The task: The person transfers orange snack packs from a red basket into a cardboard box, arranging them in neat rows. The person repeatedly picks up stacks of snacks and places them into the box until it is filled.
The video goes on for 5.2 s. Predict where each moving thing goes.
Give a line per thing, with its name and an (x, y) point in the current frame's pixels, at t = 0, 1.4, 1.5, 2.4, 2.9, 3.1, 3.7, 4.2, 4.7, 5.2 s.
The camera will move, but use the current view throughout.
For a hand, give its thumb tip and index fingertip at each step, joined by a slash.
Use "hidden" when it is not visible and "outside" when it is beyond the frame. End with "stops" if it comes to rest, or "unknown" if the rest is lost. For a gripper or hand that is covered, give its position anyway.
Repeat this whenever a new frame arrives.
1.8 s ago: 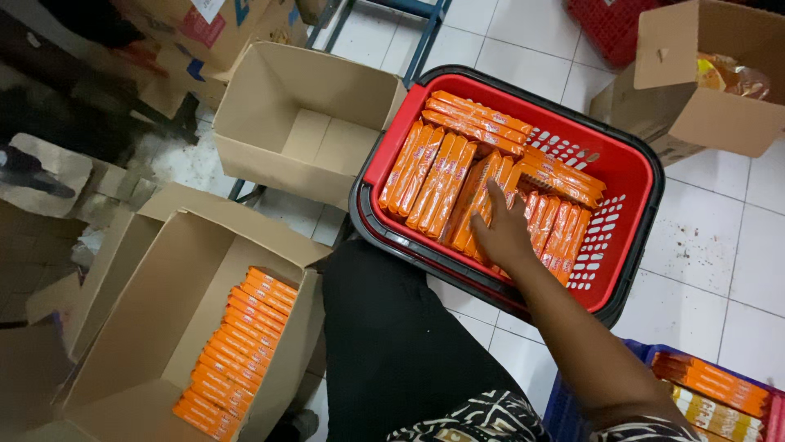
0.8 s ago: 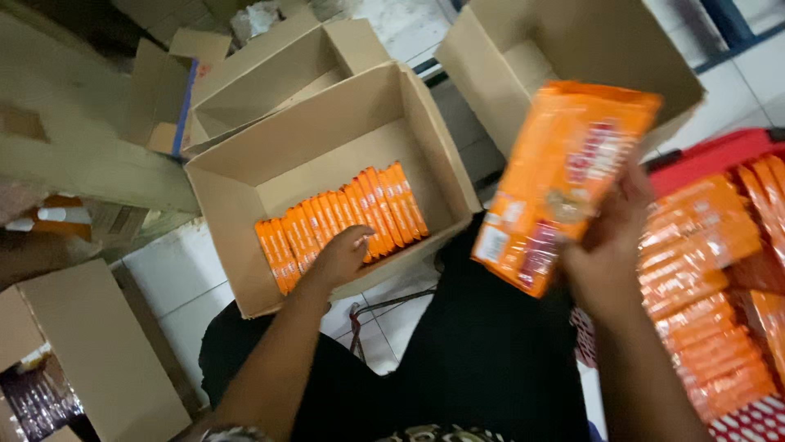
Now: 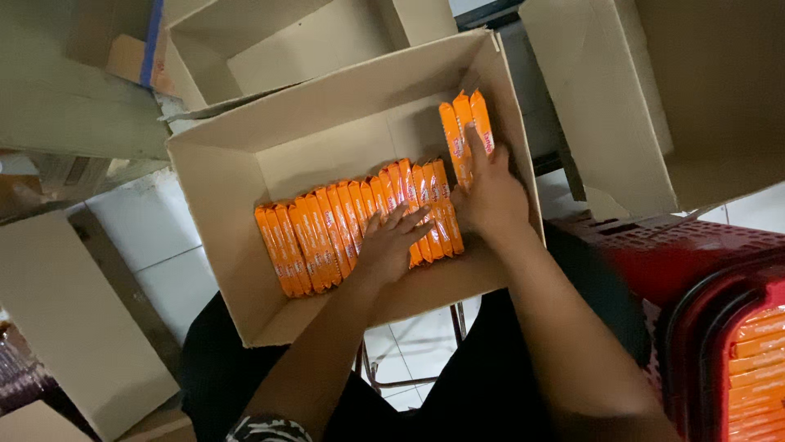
stack of orange wafer packs: (467, 138) (459, 188) (480, 187) stops
stack of orange wafer packs: outside outside outside outside outside outside (718, 395) (421, 283) (315, 170) (294, 188)
left hand: (403, 252)/(432, 230) (383, 307)/(395, 293) (416, 332)/(427, 321) (717, 426)/(743, 384) (699, 417)/(719, 372) (656, 397)/(674, 356) (436, 344)/(447, 328) (344, 290)/(337, 267) (346, 266)/(333, 227) (339, 267)/(330, 227)
right hand: (459, 198)/(471, 133) (469, 268)/(457, 241) (551, 322)/(538, 306) outside outside outside outside/(734, 407) (437, 351)/(446, 278) (335, 207)/(316, 160) (310, 207)/(291, 178)

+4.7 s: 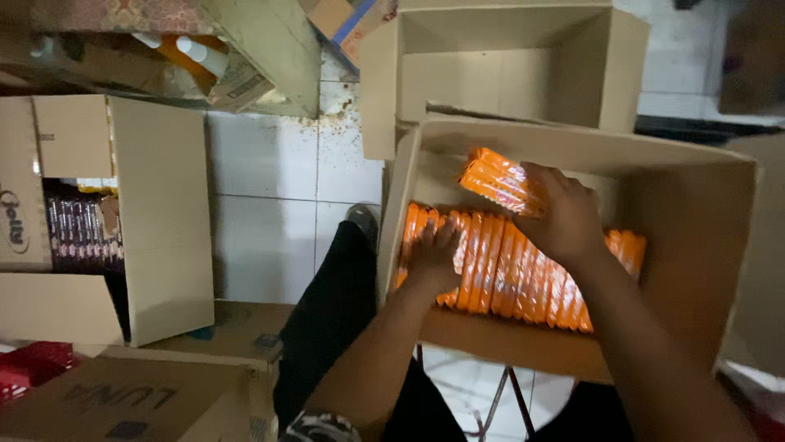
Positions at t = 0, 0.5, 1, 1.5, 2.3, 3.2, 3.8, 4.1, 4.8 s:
stack of orange wafer packs: (505, 183) (449, 189) stops
left hand: (457, 282)/(457, 239) (450, 280)/(455, 238) (450, 267)/(449, 231) (443, 248)/(432, 213) (446, 253)/(430, 216) (579, 421)/(597, 416) outside outside outside
right hand: (515, 226)/(522, 175) (459, 211)/(453, 177) (455, 202)/(450, 169) (461, 211)/(470, 183) (458, 209)/(448, 185) outside outside outside outside

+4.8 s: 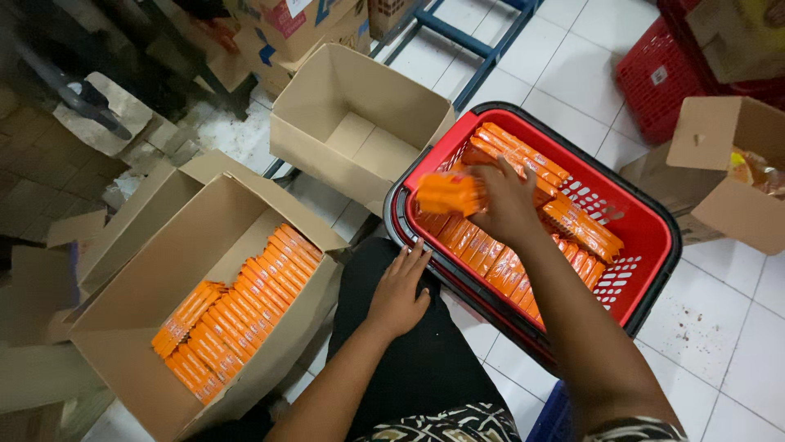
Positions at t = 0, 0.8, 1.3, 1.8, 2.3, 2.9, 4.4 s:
stack of orange wafer packs: (451, 194) (376, 253) (177, 273) (144, 299) (158, 306) (153, 311) (176, 299)
left hand: (426, 297)/(431, 258) (226, 351)/(221, 331) (188, 341)/(183, 333) (190, 341)/(175, 332) (187, 341)/(176, 334) (186, 343)/(173, 337) (185, 343)/(179, 334)
right hand: (470, 221)/(471, 181) (381, 248)/(368, 244) (178, 297)/(163, 262) (157, 303)/(121, 296) (164, 317)/(135, 306) (149, 330)/(126, 315) (221, 292)/(219, 289)

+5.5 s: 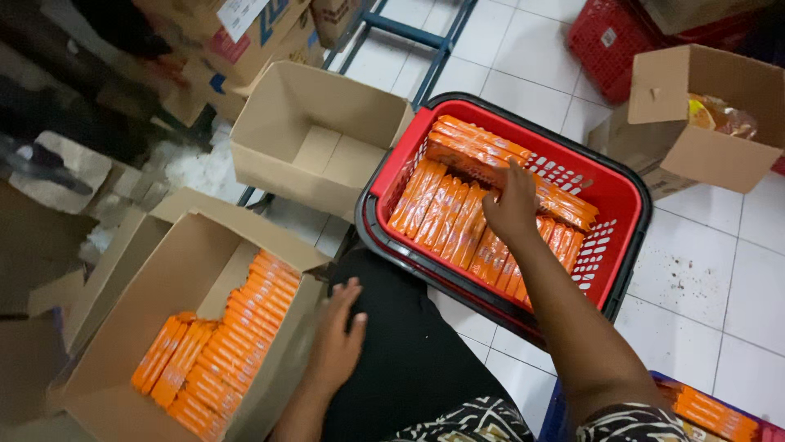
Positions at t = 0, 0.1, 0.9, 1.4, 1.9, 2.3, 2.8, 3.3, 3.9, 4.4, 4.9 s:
stack of orange wafer packs: (478, 146) (479, 148) (471, 190) (329, 313) (291, 388) (204, 303) (214, 277) (220, 283) stops
left hand: (362, 324)/(358, 293) (398, 317)/(397, 283) (413, 319)/(415, 295) (275, 335)/(277, 308) (236, 420)/(240, 388) (192, 385)/(198, 374) (188, 369)/(174, 355) (196, 362)/(181, 351) (204, 367)/(188, 353) (144, 382)/(150, 367) unknown
right hand: (488, 201)/(496, 176) (498, 192)/(511, 158) (490, 209)/(498, 211) (366, 331)/(346, 303) (279, 388)/(282, 374) (192, 331)/(187, 301) (214, 295)/(193, 284) (206, 309)/(190, 291) (212, 319)/(203, 296) (243, 348)/(237, 337) (254, 334)/(245, 333)

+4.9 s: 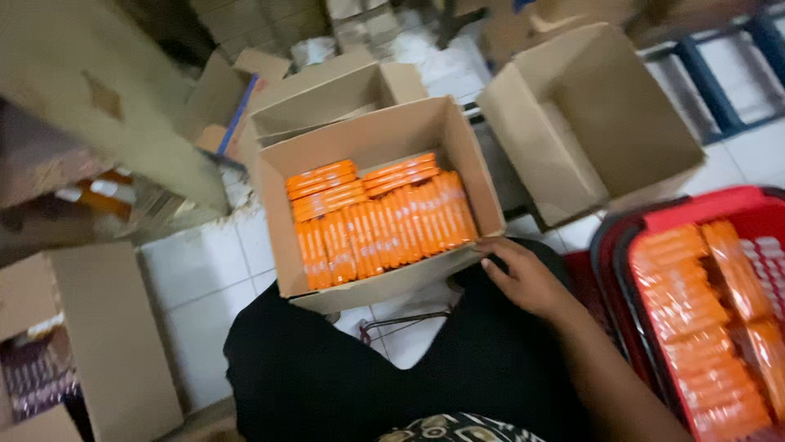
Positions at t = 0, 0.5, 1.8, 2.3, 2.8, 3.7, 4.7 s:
stack of orange wafer packs: hidden (750, 344) (720, 335) (765, 334) outside (516, 249) (374, 131)
right hand: (486, 266)/(473, 255) (620, 331)/(608, 320) (715, 310)/(736, 315) (740, 305)/outside outside (554, 263)/(533, 238) (402, 160)/(373, 143)

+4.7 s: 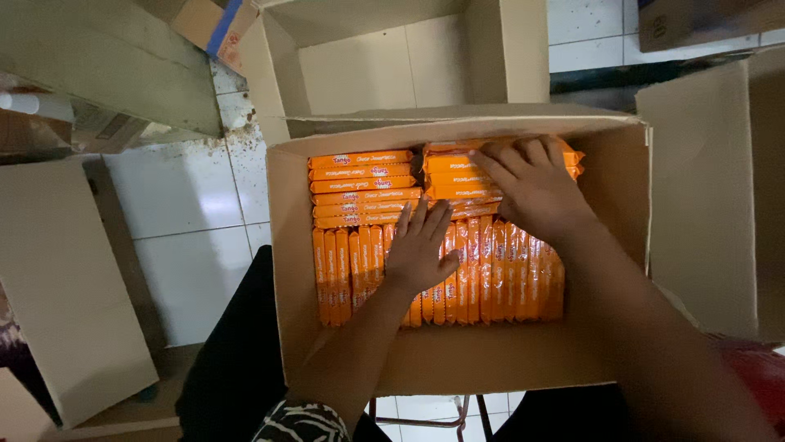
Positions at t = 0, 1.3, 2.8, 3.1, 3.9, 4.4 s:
stack of orange wafer packs: (497, 168) (487, 167) (502, 169) (490, 168) (475, 167) (474, 168)
left hand: (453, 258)/(450, 215) (455, 258)/(450, 212) (446, 245)/(447, 216) (439, 247)/(443, 221) (437, 249)/(442, 220) (439, 248)/(430, 206)
right hand: (513, 205)/(476, 164) (506, 201)/(498, 154) (502, 193)/(482, 158) (492, 193)/(467, 156) (459, 195)/(466, 157) (454, 212)/(483, 164)

